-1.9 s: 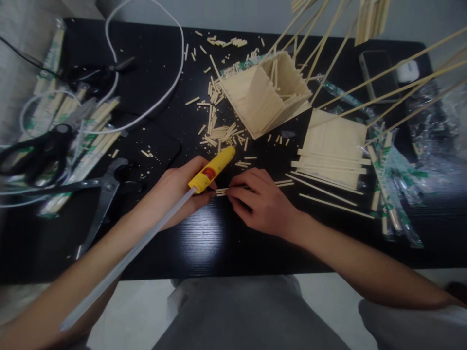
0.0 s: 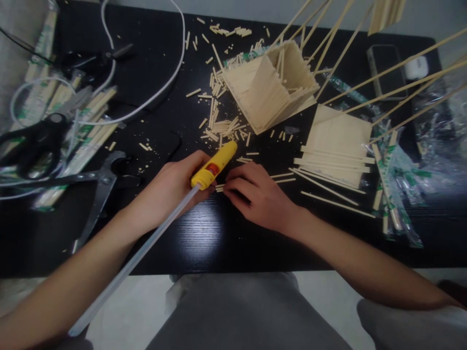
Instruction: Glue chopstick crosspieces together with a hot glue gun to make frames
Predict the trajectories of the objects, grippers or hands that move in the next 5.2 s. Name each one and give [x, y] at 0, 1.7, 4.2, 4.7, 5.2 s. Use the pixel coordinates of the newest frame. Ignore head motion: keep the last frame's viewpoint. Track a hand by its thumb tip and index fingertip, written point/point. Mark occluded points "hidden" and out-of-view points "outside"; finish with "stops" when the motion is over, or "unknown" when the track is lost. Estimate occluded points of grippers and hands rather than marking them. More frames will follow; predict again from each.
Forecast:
yellow hot glue gun: [213, 166] hidden [213, 168] [214, 169] [176, 143]

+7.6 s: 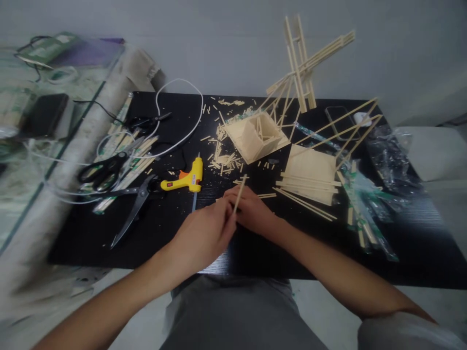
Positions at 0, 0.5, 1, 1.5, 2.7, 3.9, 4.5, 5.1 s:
yellow hot glue gun: [189, 179] [189, 179] [189, 179] [189, 179] [189, 179] [156, 187] [186, 199] [189, 199]
single wooden chopstick: [236, 207] [212, 229] [216, 224] stops
left hand: [265, 222]/[257, 218] [214, 226]/[208, 234] [212, 222]/[218, 207] [212, 223]/[218, 208] [209, 220]/[216, 209] [162, 196]/[168, 193] [185, 204]/[183, 209] [190, 205]/[185, 209]

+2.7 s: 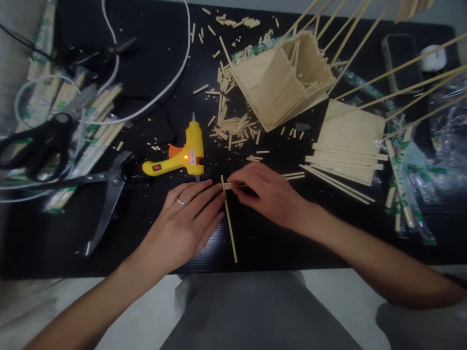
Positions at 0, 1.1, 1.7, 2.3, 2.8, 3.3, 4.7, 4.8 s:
yellow hot glue gun: [183, 156] [131, 173] [183, 187] [187, 187] stops
left hand: [218, 212]/[226, 198] [143, 187]/[153, 180] [182, 196]/[179, 201] [190, 198]/[182, 200] [188, 198]/[183, 197] [189, 199]/[175, 203] [195, 201]/[184, 199] [193, 200]/[184, 196]

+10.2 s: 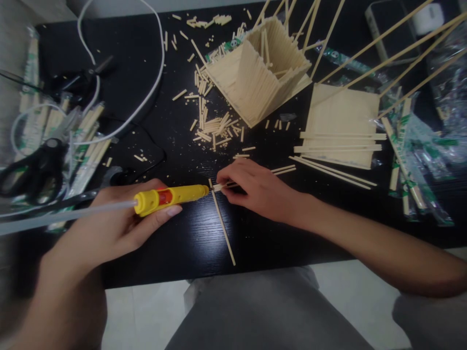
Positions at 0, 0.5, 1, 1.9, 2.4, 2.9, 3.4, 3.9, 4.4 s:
yellow hot glue gun: [170, 197] [170, 196] [171, 198] [177, 195] [170, 196] [165, 195] [159, 173] [163, 170] [157, 171]
left hand: [172, 208]/[171, 209] [171, 206]/[170, 209] [174, 208]/[172, 209] [182, 205]/[177, 204] [176, 205]/[168, 206] [171, 203]/[166, 208] [166, 189]/[157, 174] [164, 190]/[164, 167] [213, 214]/[218, 189]

